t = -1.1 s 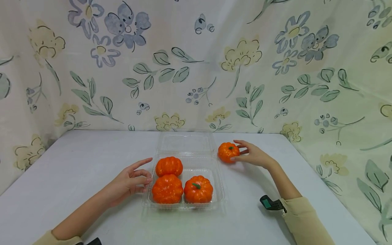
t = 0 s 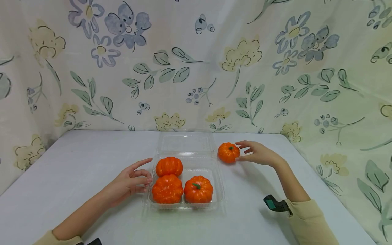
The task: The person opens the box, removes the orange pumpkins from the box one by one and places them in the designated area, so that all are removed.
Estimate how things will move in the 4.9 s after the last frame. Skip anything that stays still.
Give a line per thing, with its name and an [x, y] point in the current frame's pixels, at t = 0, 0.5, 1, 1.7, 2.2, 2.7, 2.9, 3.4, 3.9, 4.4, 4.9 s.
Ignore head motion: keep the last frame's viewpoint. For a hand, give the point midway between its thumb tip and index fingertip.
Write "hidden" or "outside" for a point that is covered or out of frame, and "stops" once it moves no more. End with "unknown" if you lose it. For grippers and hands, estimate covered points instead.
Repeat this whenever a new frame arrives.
right hand: [236, 153] [232, 152] [225, 154] [213, 164] [205, 172] [198, 182] [195, 185] [193, 190] [192, 193] [192, 190] [196, 183]

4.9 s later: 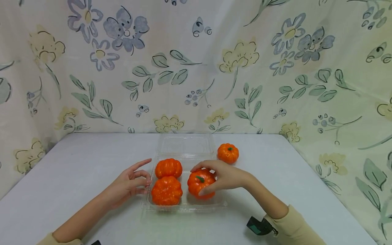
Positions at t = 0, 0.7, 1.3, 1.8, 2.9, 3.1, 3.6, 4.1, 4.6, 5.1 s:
orange toy pumpkin: [202, 184] [208, 175] [215, 170] [221, 163] [231, 154] [233, 153] [238, 148] [245, 143] [249, 143] [252, 146]
right hand: [195, 184] [205, 174] [212, 167] [218, 162] [229, 152] [231, 150] [238, 145] [245, 140] [249, 139] [251, 142]

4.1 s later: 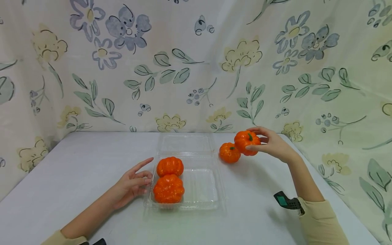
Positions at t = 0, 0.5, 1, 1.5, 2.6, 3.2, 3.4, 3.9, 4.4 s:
orange toy pumpkin: [247, 143] [252, 143] [254, 145] [256, 149] [258, 156] stops
right hand: [247, 139] [251, 139] [254, 142] [256, 145] [257, 152] [255, 153] [255, 153] [256, 151] [259, 149]

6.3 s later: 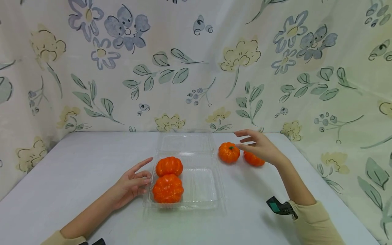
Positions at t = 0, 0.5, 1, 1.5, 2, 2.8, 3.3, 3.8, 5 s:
right hand: [236, 140] [227, 144] [217, 149] [206, 150] [195, 154] [181, 159] [175, 162] [170, 166] [171, 163]

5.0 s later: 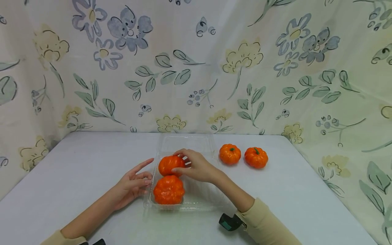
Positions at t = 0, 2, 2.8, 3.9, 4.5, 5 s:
orange toy pumpkin: [172, 166] [182, 159] [190, 160] [198, 161] [203, 162] [207, 163]
right hand: [172, 165] [182, 155] [190, 156] [200, 156] [204, 157] [209, 158]

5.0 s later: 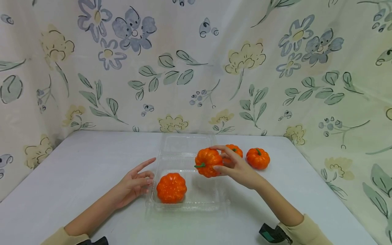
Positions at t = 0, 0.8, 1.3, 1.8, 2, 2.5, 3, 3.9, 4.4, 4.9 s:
orange toy pumpkin: [209, 163] [217, 164] [225, 166] [230, 167] [231, 167] [234, 168] [236, 168] [239, 170] [240, 173] [239, 176]
right hand: [211, 158] [221, 160] [230, 162] [235, 161] [236, 162] [239, 163] [237, 166] [242, 168] [242, 172] [241, 175]

